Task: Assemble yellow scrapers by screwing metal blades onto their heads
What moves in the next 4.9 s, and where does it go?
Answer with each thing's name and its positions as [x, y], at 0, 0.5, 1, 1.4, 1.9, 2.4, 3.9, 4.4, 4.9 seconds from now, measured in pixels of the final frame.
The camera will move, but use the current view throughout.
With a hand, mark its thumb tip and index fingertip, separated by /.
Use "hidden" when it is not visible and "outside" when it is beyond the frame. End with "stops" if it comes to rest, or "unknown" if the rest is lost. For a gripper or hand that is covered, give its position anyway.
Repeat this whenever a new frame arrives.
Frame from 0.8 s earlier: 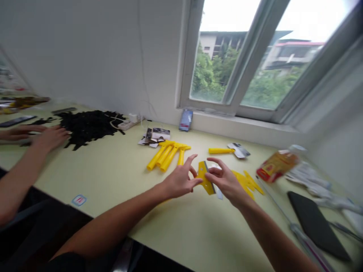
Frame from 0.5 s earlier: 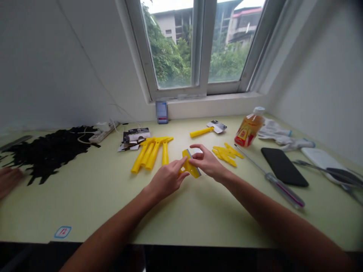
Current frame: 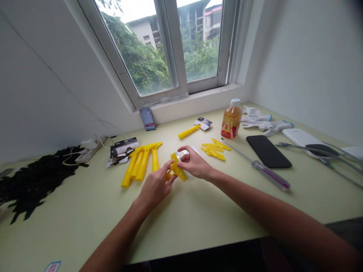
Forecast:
yellow scraper with metal blade: [175, 170] [158, 165] [156, 178] [158, 181] [162, 185] [159, 188] [158, 191] [158, 188] [155, 187]
left hand: [175, 176]/[175, 160] [167, 167]/[164, 154] [160, 161]/[163, 165] [163, 162]/[167, 169] [169, 166]/[173, 173] [168, 166]/[173, 172] [168, 168]/[165, 173] [166, 166]/[164, 171] [161, 165]/[158, 168]
right hand: [178, 164]/[178, 153] [184, 150]/[183, 152] [185, 161]/[182, 163] [181, 158]/[183, 158] [180, 161]/[179, 162] [180, 161]/[178, 163] [196, 157]/[195, 147] unknown

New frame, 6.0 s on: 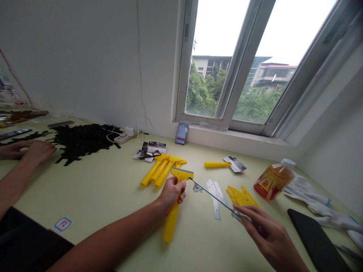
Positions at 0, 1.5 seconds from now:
long screwdriver with clear purple handle: [234, 212] [234, 181]
right hand: [241, 220]/[233, 207] [252, 166]/[251, 162]

